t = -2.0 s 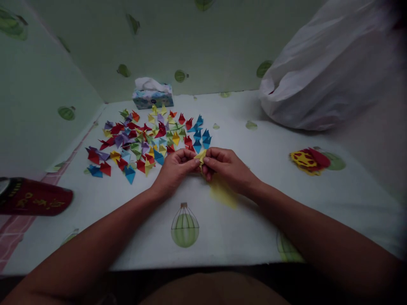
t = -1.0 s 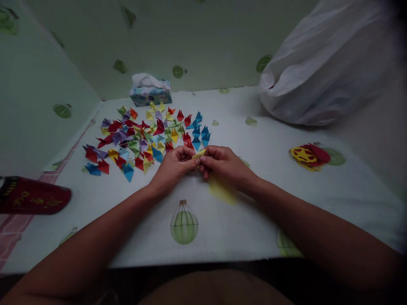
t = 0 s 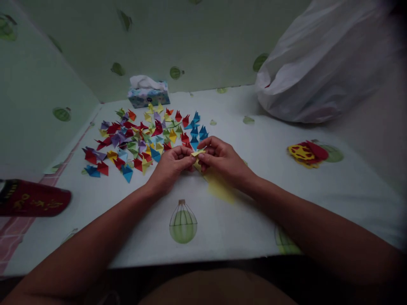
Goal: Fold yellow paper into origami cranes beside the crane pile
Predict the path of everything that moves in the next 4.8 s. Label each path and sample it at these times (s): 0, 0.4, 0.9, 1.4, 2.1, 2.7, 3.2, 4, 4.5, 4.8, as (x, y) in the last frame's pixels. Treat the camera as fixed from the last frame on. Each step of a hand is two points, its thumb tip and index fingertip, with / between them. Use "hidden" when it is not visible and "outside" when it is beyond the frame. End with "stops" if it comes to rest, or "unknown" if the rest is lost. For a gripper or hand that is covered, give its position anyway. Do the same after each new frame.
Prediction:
left hand: (200, 159)/(192, 157) (204, 159)/(194, 155) (199, 156)/(194, 158) (200, 156)/(194, 158) (198, 158)/(190, 161) (201, 157)/(194, 149) (197, 153)/(191, 149) (196, 152)/(193, 149) (195, 149)/(191, 154) (197, 151)/(192, 156)
right hand: (196, 156)/(199, 153) (198, 152)/(206, 152) (196, 154)/(206, 155) (198, 152)/(208, 155) (198, 153)/(208, 156) (197, 154)/(205, 154) (197, 155)/(196, 156) (196, 153)/(199, 156) (195, 156)/(200, 156) (199, 154)/(202, 155)

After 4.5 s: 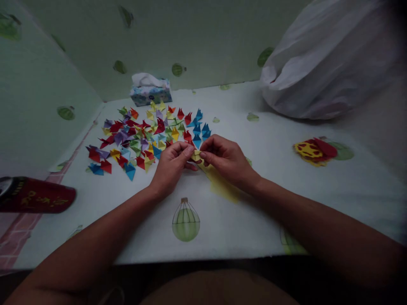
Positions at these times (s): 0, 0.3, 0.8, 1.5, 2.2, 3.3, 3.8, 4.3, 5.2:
left hand: (198, 147)/(194, 152) (200, 149)/(195, 154) (203, 150)/(197, 154) (205, 151)/(198, 154) (204, 155)/(196, 148) (203, 154)/(200, 153) stops

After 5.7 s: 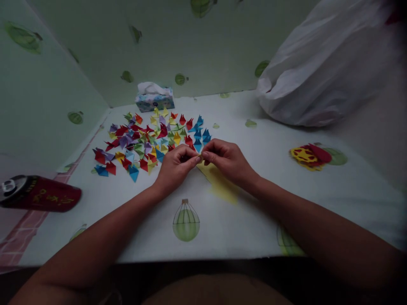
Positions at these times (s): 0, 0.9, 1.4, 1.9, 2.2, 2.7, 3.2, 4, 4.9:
folded yellow origami paper: (202, 162) (201, 166) (196, 153) (198, 160) (196, 162) (200, 159) stops
left hand: (202, 157)/(198, 161) (210, 158)/(197, 168) (199, 153)/(190, 166) (201, 153)/(193, 160) (199, 151)/(192, 165) (203, 154)/(197, 162) (208, 158)/(197, 159) (205, 162)/(197, 165) (203, 157)/(198, 159)
right hand: (201, 154)/(204, 158) (195, 156)/(205, 165) (191, 162)/(205, 173) (195, 163)/(208, 175) (196, 164)/(205, 170) (199, 158)/(207, 167) (200, 155)/(204, 160) (198, 162)/(206, 167) (201, 159)/(206, 163)

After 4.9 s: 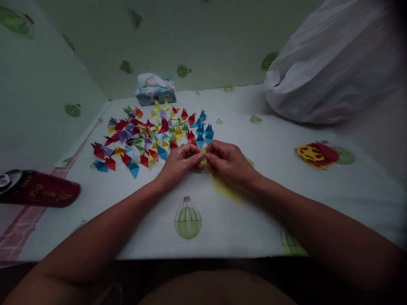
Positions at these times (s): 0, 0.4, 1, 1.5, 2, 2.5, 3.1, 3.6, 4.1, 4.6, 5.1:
folded yellow origami paper: (204, 158) (207, 160) (202, 152) (204, 154) (203, 154) (205, 155) (206, 157) (203, 154) (203, 154) (203, 155) (204, 147)
left hand: (206, 154)/(201, 156) (211, 160)/(205, 162) (204, 150)/(199, 153) (205, 152)/(199, 152) (204, 151)/(198, 150) (207, 154)/(200, 152) (207, 155)/(201, 153) (204, 154)/(199, 154) (203, 153)/(199, 153) (203, 154)/(200, 155) (199, 149)/(195, 150)
right hand: (205, 155)/(209, 160) (205, 148)/(215, 161) (204, 150)/(207, 157) (204, 155)/(209, 153) (205, 154)/(203, 153) (207, 156)/(203, 157) (207, 151)/(209, 155) (203, 152)/(207, 153) (202, 152)/(207, 156) (203, 153)/(207, 159) (210, 147)/(212, 153)

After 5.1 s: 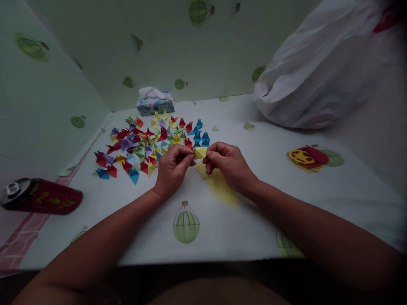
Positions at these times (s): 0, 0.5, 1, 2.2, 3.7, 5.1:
folded yellow origami paper: (200, 153) (199, 154) (200, 158) (200, 162) (200, 165) (201, 166)
left hand: (195, 155)/(192, 157) (195, 157)/(195, 161) (196, 163)/(194, 167) (198, 158)/(192, 155) stops
right hand: (205, 153)/(208, 158) (203, 155)/(206, 159) (201, 156)/(205, 159) (202, 167)/(209, 168) (196, 158)/(207, 169) (198, 156)/(204, 161)

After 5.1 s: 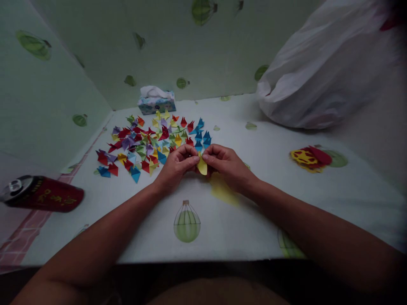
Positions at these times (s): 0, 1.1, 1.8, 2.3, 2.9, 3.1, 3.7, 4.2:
left hand: (201, 158)/(195, 157) (205, 159)/(200, 160) (204, 159)/(199, 161) (202, 162)/(198, 163) (204, 165)/(200, 163) (207, 164)/(200, 164) (207, 162)/(198, 162) (207, 159)/(201, 157)

